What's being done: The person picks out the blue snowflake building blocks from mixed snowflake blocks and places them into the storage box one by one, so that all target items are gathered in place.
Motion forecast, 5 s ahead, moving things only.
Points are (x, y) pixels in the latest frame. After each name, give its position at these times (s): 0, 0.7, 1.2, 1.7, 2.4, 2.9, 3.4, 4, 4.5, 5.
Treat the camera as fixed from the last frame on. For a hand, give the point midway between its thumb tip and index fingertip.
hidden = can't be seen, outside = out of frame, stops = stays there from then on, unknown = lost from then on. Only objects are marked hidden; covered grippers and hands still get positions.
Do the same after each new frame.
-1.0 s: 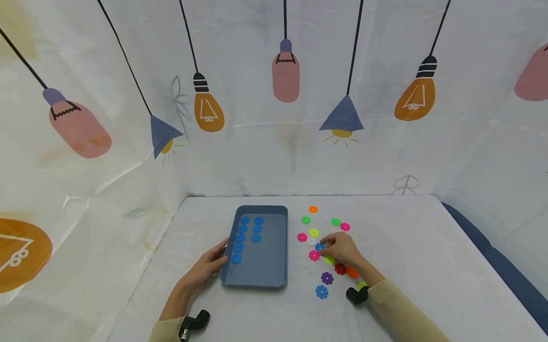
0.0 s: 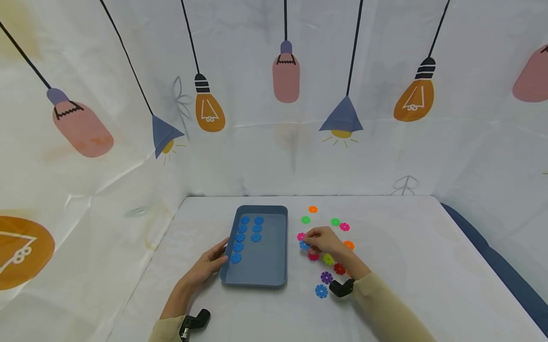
blue snowflake block: (304, 245) (285, 245) (274, 246) (264, 245) (258, 242) (256, 246) stops
right hand: (305, 243) (285, 244) (273, 244) (263, 243) (257, 239) (256, 244) stops

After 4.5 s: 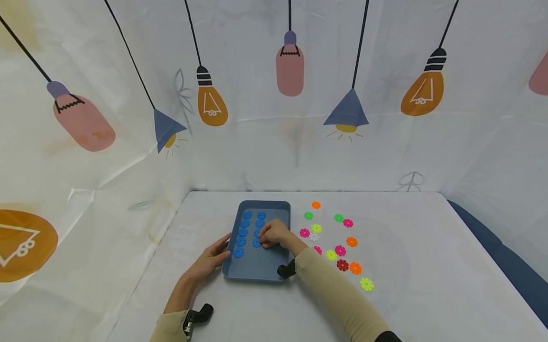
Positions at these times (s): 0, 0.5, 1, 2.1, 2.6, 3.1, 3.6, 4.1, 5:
blue snowflake block: (323, 288) (323, 288) (323, 288) (323, 288) (323, 288) (323, 288) (323, 288) (322, 290) (285, 266)
right hand: (259, 244) (258, 242) (263, 236) (314, 271) (324, 281) (325, 285) (325, 290) (323, 292) (284, 264)

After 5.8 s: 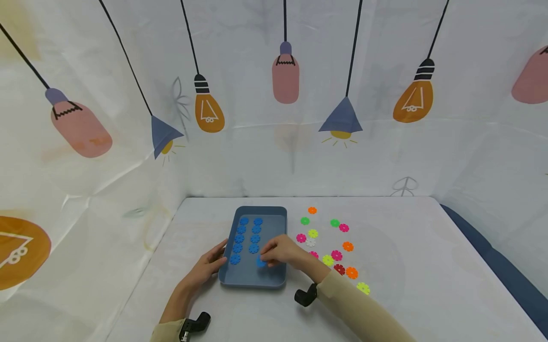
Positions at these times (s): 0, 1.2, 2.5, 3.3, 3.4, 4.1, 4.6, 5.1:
right hand: (260, 260) (252, 257) (252, 257) (253, 258) (253, 259) (252, 257) (256, 231) (291, 210)

